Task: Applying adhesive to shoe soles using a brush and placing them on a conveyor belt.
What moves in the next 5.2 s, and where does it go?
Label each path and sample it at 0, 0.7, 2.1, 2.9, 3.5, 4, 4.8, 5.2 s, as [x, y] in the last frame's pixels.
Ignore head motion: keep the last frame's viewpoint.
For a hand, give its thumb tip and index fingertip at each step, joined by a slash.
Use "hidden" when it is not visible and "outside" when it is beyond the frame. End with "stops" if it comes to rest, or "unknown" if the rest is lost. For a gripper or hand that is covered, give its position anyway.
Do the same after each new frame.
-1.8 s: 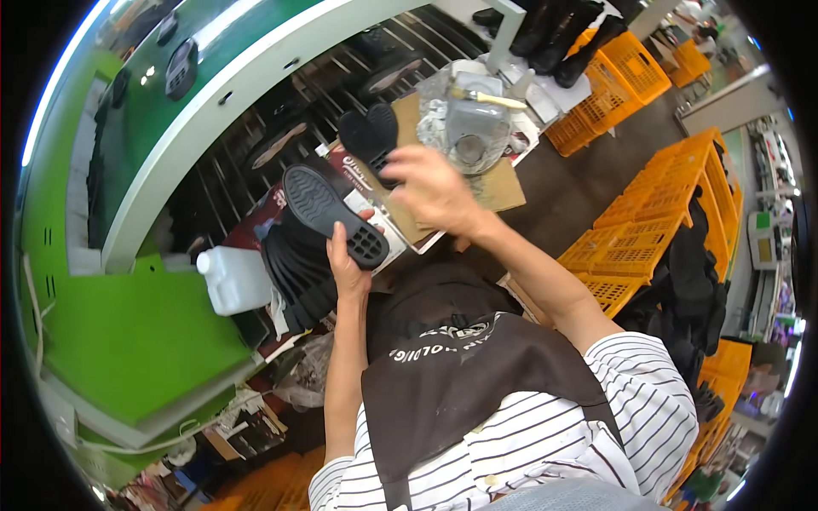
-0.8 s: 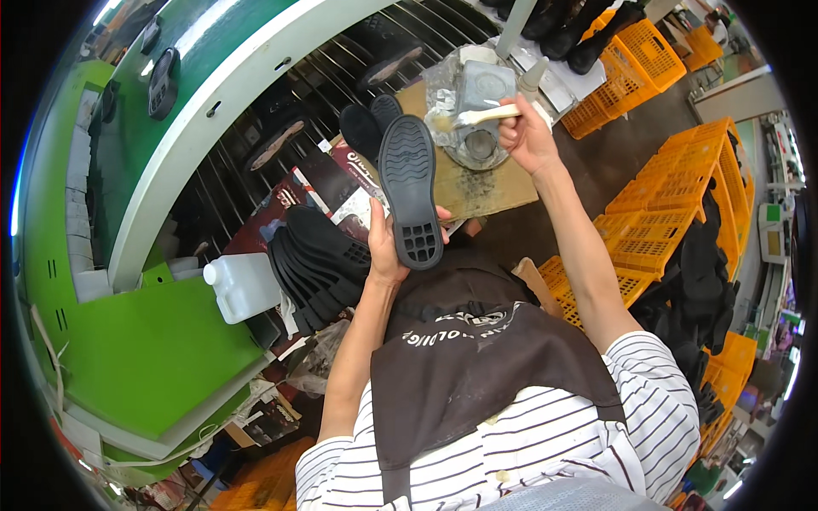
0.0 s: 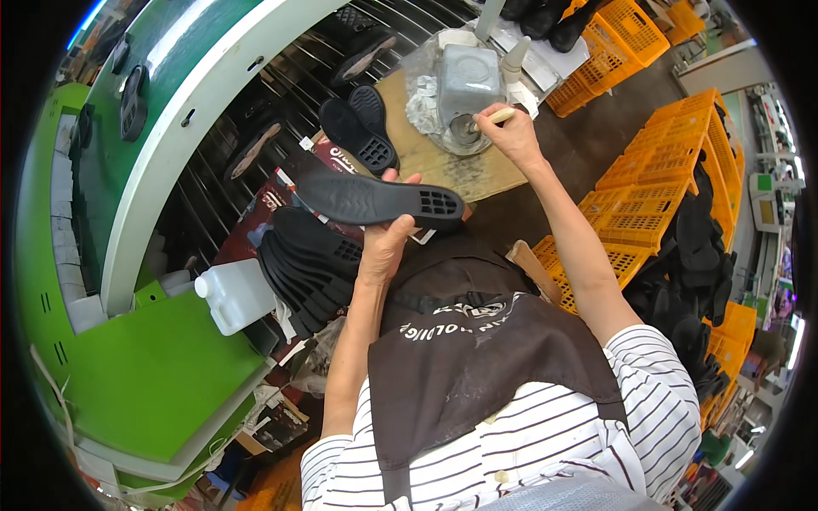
black rubber shoe sole: [378, 202] [378, 210] [358, 167] [400, 190] [414, 196] [421, 205] [376, 220] [364, 213]
white-handled glue brush: [493, 119] [502, 117] [508, 145] [458, 196] [446, 212] [450, 146] [425, 193] [420, 222]
left hand: [413, 216]/[398, 175] [417, 219]/[386, 180] [404, 172]/[361, 136] [464, 194]/[407, 137] [476, 220]/[470, 189] [438, 254]/[445, 216] [320, 221]/[395, 205] [310, 216]/[375, 209]
right hand: [477, 118]/[481, 120] [500, 103]/[501, 116] [521, 142]/[512, 140] [453, 199]/[450, 191] [438, 211]/[437, 204] [446, 146]/[439, 141] [416, 197]/[409, 189] [413, 228]/[404, 221]

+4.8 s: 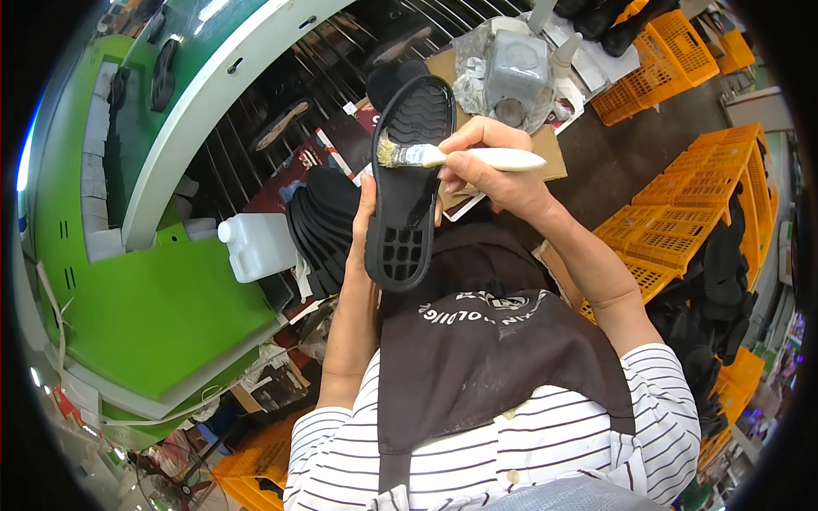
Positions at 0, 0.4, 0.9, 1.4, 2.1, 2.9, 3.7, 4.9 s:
black rubber shoe sole: [408, 181] [397, 176] [392, 170] [422, 200] [446, 225] [424, 209] [432, 207] [399, 192]
white-handled glue brush: [460, 158] [451, 186] [450, 213] [458, 221] [448, 204] [525, 162] [517, 146] [458, 200]
left hand: [351, 174]/[429, 171] [343, 171]/[408, 173] [349, 155]/[411, 161] [408, 169]/[439, 171] [438, 199]/[467, 210] [398, 169]/[449, 203] [401, 183]/[455, 202] [367, 182]/[420, 194]
right hand: [451, 159]/[445, 152] [443, 190]/[435, 183] [441, 218]/[435, 210] [456, 227]/[448, 217] [458, 224]/[444, 211] [527, 181]/[521, 172] [504, 149]/[500, 138] [453, 218]/[445, 209]

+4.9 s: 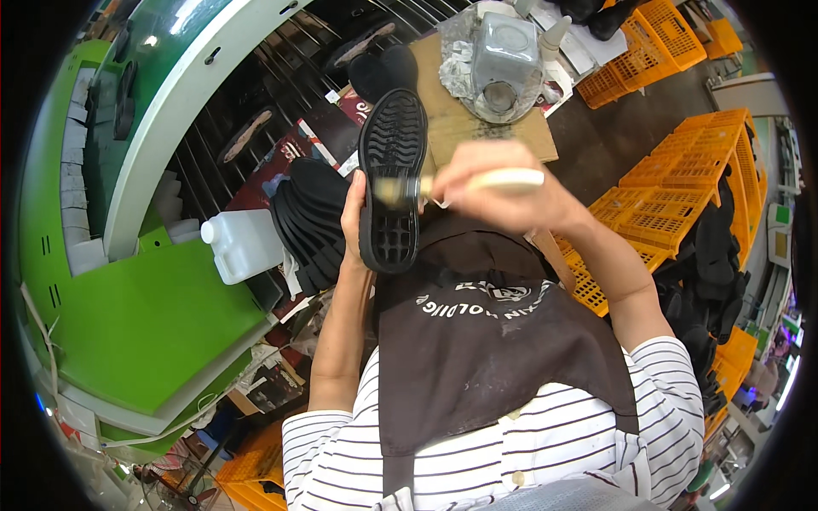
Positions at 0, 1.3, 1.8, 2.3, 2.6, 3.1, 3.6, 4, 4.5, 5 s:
black rubber shoe sole: [391, 179] [382, 162] [414, 132] [430, 75] outside hidden hidden hidden hidden hidden
white-handled glue brush: [458, 184] [484, 126] [546, 112] [574, 115] [598, 119] [590, 126] [538, 101] [532, 81] [525, 90] [539, 97]
black rubber shoe sole: [320, 187] [320, 187] [320, 187] [320, 187] [320, 187] [320, 187] [320, 187] [320, 187] [337, 186] [337, 186]
left hand: [357, 169]/[413, 180] [353, 165]/[394, 149] [384, 141]/[422, 128] [402, 89]/[439, 76] outside [437, 68]/[442, 60] [394, 236]/[381, 192] [381, 233]/[376, 202] [384, 214]/[338, 188] [338, 204]/[320, 193]
right hand: [453, 203]/[444, 194] [478, 128]/[466, 126] [561, 110]/[550, 104] [588, 117]/[578, 111] [607, 119]/[601, 114] [598, 119]/[587, 113] [543, 96]/[534, 90] [520, 70]/[524, 86] [511, 80]/[515, 93] [543, 84]/[533, 95]

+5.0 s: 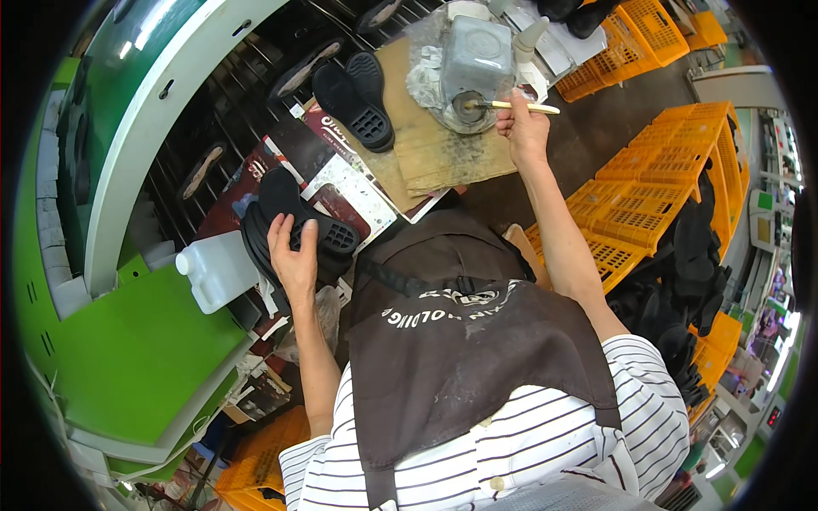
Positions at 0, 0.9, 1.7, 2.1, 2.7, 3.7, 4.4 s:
white-handled glue brush: [510, 105] [504, 131] [501, 128] [512, 128] [430, 162] [393, 186] [395, 89]
black rubber shoe sole: [303, 212] [275, 189] [290, 183] [305, 166] [345, 172] [341, 207] [341, 206]
left hand: [307, 228]/[288, 216] [251, 220]/[273, 183] [353, 167]/[306, 124] [371, 147]/[319, 107] [427, 151]/[368, 97] [435, 228]/[433, 183] [364, 225]/[380, 173]
right hand: [514, 91]/[505, 102] [498, 135]/[496, 124] [513, 120]/[503, 121] [508, 131]/[509, 119] [415, 171]/[418, 153] [378, 201]/[375, 180] [386, 91]/[373, 85]

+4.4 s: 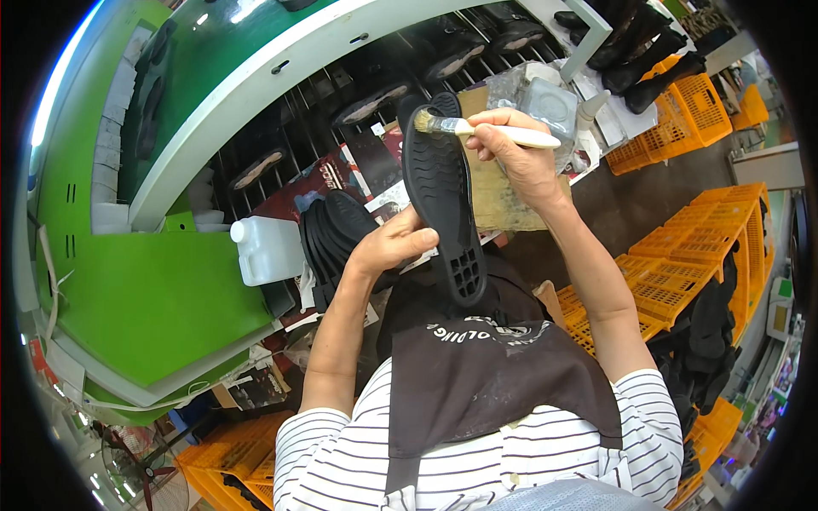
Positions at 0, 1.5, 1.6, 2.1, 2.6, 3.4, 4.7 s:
white-handled glue brush: [486, 130] [456, 232] [453, 236] [451, 258] [452, 258] [460, 253] [497, 210]
black rubber shoe sole: [444, 204] [403, 211] [402, 212] [412, 224] [432, 251] [449, 277] [425, 247]
left hand: [436, 236]/[452, 200] [366, 200]/[415, 206] [366, 198]/[413, 197] [380, 199]/[416, 200] [424, 216]/[452, 239] [443, 241]/[462, 264] [393, 227]/[442, 238]
right hand: [479, 130]/[468, 123] [445, 240]/[436, 231] [442, 244]/[435, 235] [444, 269]/[435, 258] [453, 277]/[440, 266] [470, 274]/[456, 268] [484, 226]/[480, 215]

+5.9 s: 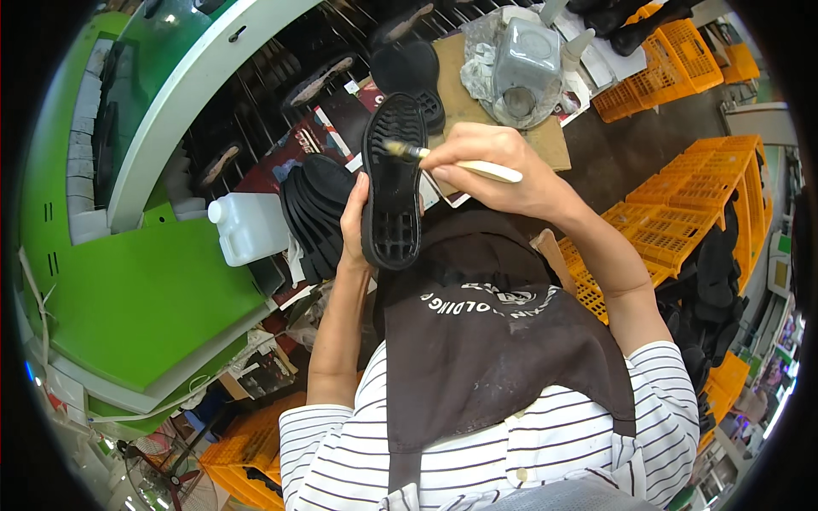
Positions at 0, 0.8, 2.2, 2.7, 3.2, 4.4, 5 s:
white-handled glue brush: [452, 162] [601, 117] [571, 128] [527, 131] [548, 112] [554, 115] [544, 128]
black rubber shoe sole: [394, 180] [429, 89] outside hidden hidden hidden hidden
black rubber shoe sole: [329, 183] [329, 183] [329, 183] [329, 183] [329, 183] [332, 185] [311, 169]
left hand: [360, 172]/[406, 172] [385, 89]/[452, 80] [415, 51]/[415, 37] [388, 211]/[369, 192] [387, 230]/[391, 190] [344, 217]/[303, 206] [297, 217]/[313, 183]
right hand: [443, 191]/[435, 183] [611, 125]/[599, 112] [572, 128]/[562, 118] [525, 125]/[514, 117] [541, 107]/[533, 102] [564, 105]/[552, 108] [545, 134]/[541, 120]

